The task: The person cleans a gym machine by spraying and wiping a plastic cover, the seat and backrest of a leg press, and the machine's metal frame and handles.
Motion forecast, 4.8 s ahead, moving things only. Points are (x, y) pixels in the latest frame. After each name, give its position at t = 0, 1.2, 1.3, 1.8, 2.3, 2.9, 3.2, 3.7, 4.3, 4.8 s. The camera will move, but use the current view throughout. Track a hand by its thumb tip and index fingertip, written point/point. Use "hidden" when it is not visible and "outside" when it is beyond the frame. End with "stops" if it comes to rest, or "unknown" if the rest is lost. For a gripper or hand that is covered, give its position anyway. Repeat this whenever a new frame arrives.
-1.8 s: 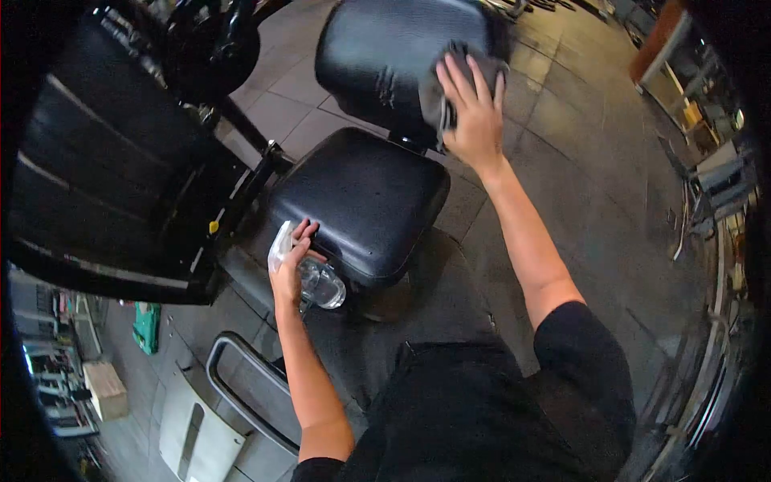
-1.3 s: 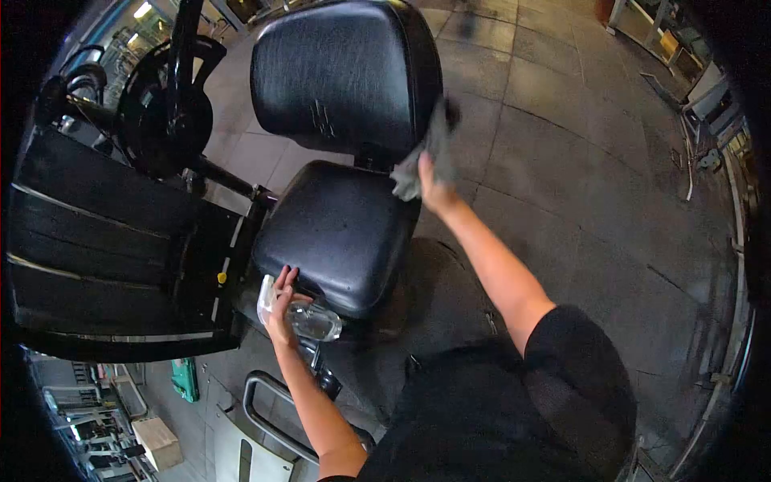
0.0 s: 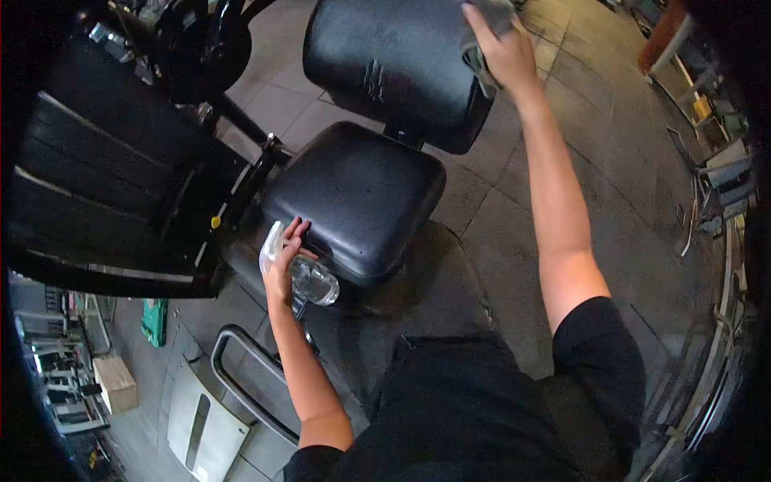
clear spray bottle with white trigger: (301, 272) (296, 269) (297, 269) (300, 267) (295, 268) (326, 295) (314, 296) (309, 326) (286, 341) (280, 363)
gray cleaning cloth: (487, 43) (418, 125) (394, 115) (393, 132) (343, 146) (409, 176) (390, 193) (274, 181) (351, 236) (358, 138)
left hand: (297, 239)/(293, 220) (297, 243)/(299, 223) (296, 243)/(298, 223) (296, 240)/(295, 217) (300, 243)/(299, 224) (336, 277)/(324, 291) (326, 278)/(316, 286) (317, 309)/(314, 306) (286, 317)/(285, 315) (271, 337)/(271, 333)
right hand: (474, 19)/(479, 0) (420, 143)/(401, 125) (389, 128)/(375, 117) (382, 145)/(361, 126) (305, 156)/(310, 133) (401, 182)/(392, 165) (391, 222)/(375, 194) (249, 199)/(247, 175) (341, 268)/(318, 249) (324, 136)/(341, 122)

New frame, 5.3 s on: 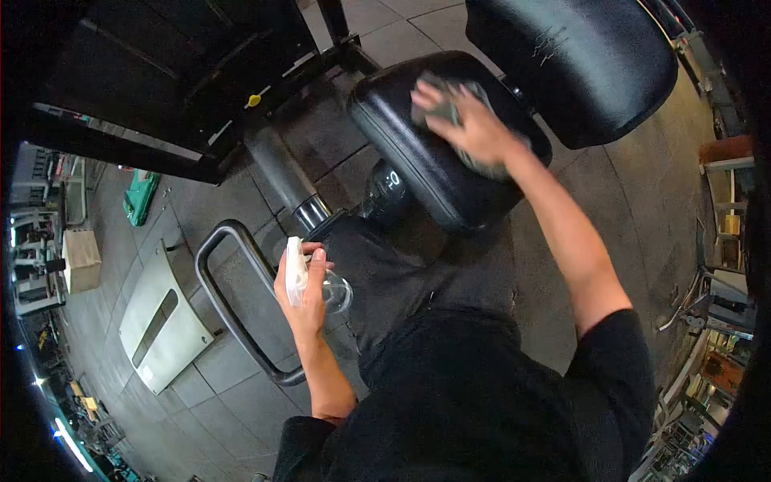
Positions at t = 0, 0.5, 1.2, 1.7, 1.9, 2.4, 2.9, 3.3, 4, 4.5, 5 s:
clear spray bottle with white trigger: (316, 283) (335, 296) (312, 314) (342, 301) (362, 283) (340, 300) (360, 282) (359, 276) (375, 277) (357, 281) (354, 284)
gray cleaning cloth: (458, 118) (493, 145) (411, 65) (423, 161) (471, 230) (353, 86) (479, 219) (371, 88) (537, 177) (523, 159) (433, 88)
left hand: (318, 250)/(317, 246) (339, 265)/(337, 258) (314, 288)/(312, 282) (351, 274)/(345, 266) (382, 268)/(374, 263) (357, 280)/(350, 275) (376, 263)/(370, 258) (377, 256)/(370, 250) (391, 250)/(385, 243) (368, 259)/(365, 257) (367, 264)/(363, 260)
right hand: (429, 127)/(417, 99) (472, 161)/(467, 126) (366, 67)/(390, 60) (414, 201)/(393, 180) (479, 264)/(448, 248) (329, 96)/(345, 84) (463, 248)/(449, 218) (335, 81)/(346, 66) (530, 171)/(536, 147) (511, 145)/(517, 123) (394, 81)/(398, 53)

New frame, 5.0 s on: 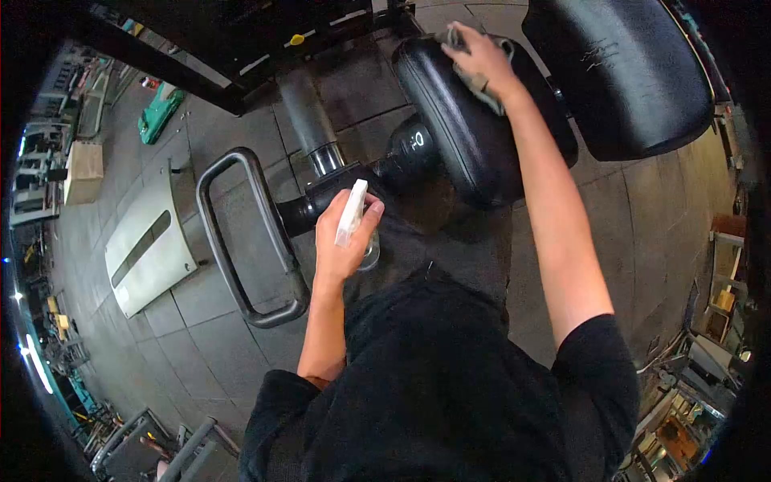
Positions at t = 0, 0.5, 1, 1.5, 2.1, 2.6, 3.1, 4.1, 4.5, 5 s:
clear spray bottle with white trigger: (358, 227) (354, 222) (349, 226) (405, 175) (363, 213) (362, 244) (374, 276) (387, 201) (365, 206) (313, 283)
gray cleaning cloth: (479, 65) (545, 113) (500, 163) (497, 103) (500, 51) (556, 132) (520, 50) (559, 117) (560, 146) (415, 144)
left hand: (377, 208)/(373, 205) (374, 207)/(368, 201) (369, 207)/(364, 201) (440, 168)/(431, 167) (388, 198)/(382, 193) (386, 224)/(381, 217) (400, 264)/(394, 258) (400, 201)/(389, 201) (380, 194)/(369, 193) (321, 278)/(313, 266)
right hand: (444, 48)/(454, 24) (534, 90)/(536, 73) (484, 179)/(475, 132) (471, 92)/(481, 65) (470, 24)/(488, 31) (548, 116)/(548, 101) (497, 25)/(508, 35) (543, 98)/(547, 99) (558, 130)/(558, 130) (406, 146)/(392, 124)

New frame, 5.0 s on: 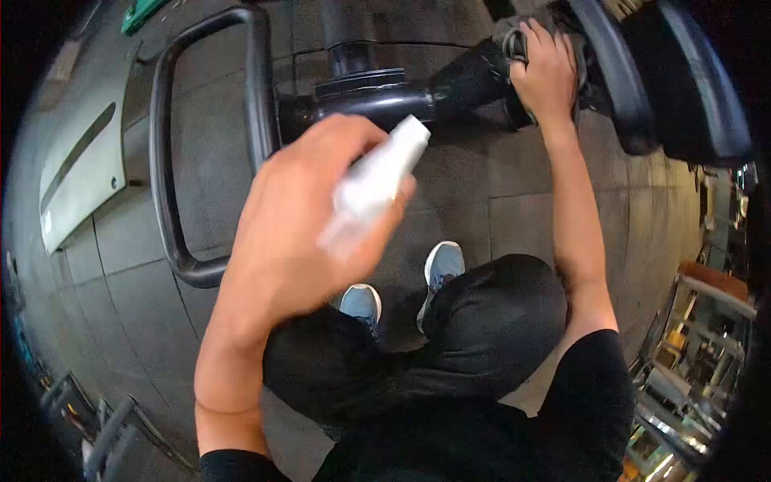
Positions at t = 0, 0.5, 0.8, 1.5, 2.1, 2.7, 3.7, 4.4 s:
clear spray bottle with white trigger: (371, 193) (363, 200) (386, 212) (343, 143) (335, 134) (316, 139) (262, 180) (276, 158)
gray cleaning cloth: (542, 58) (498, 62) (548, 58) (444, 93) (458, 70) (515, 47) (420, 113) (345, 115)
left hand: (401, 182)/(381, 151) (370, 196)/(358, 172) (390, 205)/(386, 178) (372, 148)/(357, 135) (365, 128)/(348, 129) (352, 131)/(343, 118) (302, 149)/(291, 126) (309, 129)/(296, 112)
right hand: (526, 56)/(524, 22) (491, 66)/(492, 40) (535, 40)/(551, 27) (447, 106)/(440, 86) (443, 74)/(452, 65) (499, 42)/(503, 36) (411, 140)/(408, 98) (341, 145)/(324, 109)

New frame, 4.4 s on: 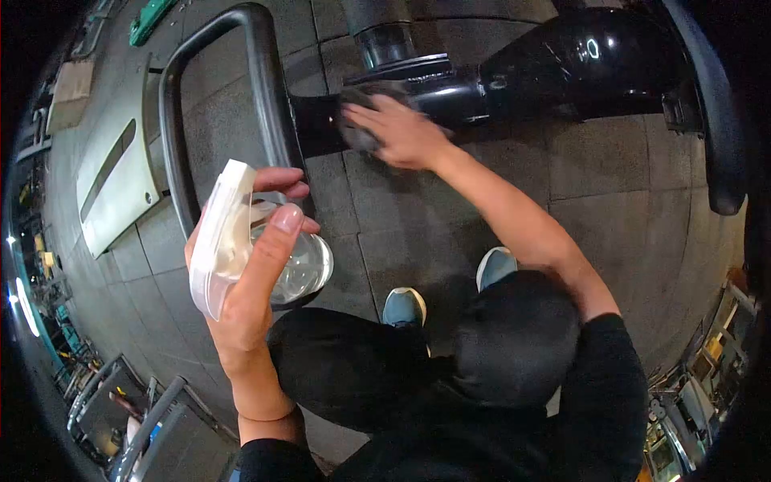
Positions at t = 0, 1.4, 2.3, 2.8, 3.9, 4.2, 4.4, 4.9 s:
clear spray bottle with white trigger: (263, 251) (256, 301) (257, 277) (266, 252) (272, 257) (270, 291) (275, 278) (279, 293)
gray cleaning cloth: (376, 116) (350, 112) (412, 105) (371, 102) (443, 82) (456, 92) (465, 112) (452, 89)
left hand: (293, 212)/(283, 174) (292, 275)/(283, 235) (299, 260)/(293, 226) (312, 226)/(306, 193) (317, 236)/(313, 198) (319, 275)/(314, 238) (320, 260)/(314, 225) (326, 269)/(324, 227)
right hand: (375, 149)/(351, 111) (332, 135)/(325, 90) (398, 117)/(396, 70) (345, 126)/(328, 85) (415, 65)/(448, 39) (438, 109)/(456, 70) (447, 135)/(464, 95) (429, 82)/(452, 52)

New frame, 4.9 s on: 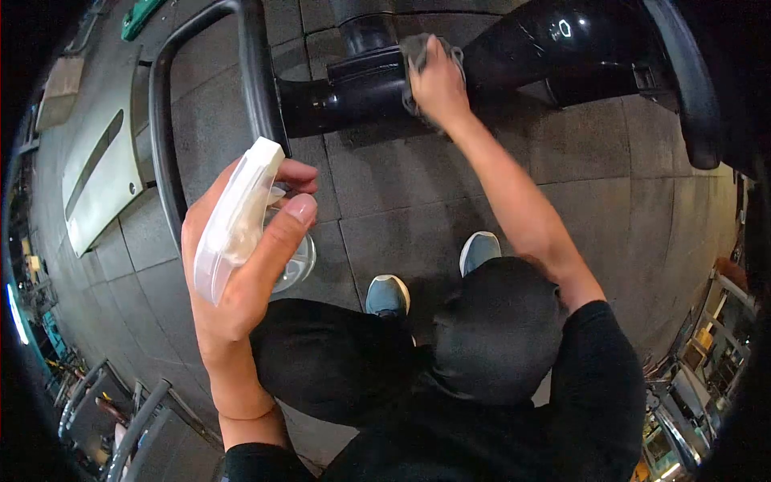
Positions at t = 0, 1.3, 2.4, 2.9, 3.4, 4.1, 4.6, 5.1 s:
clear spray bottle with white trigger: (255, 235) (235, 239) (265, 184) (313, 211) (373, 242) (286, 319) stops
gray cleaning cloth: (431, 75) (432, 95) (387, 111) (470, 189) (450, 202) (376, 104) (346, 118) (431, 99)
left hand: (305, 205)/(304, 173) (260, 205)/(257, 176) (285, 144)/(280, 129) (355, 194)/(347, 185) (392, 232)/(386, 225) (287, 301)/(286, 301) (280, 306)/(280, 304) (278, 304)/(278, 301)
right hand: (409, 68)/(432, 41) (434, 109)/(408, 85) (400, 134)/(368, 102) (484, 155)/(472, 151) (464, 168)/(451, 167) (385, 103)/(377, 94) (355, 109)/(355, 101) (437, 92)/(433, 90)

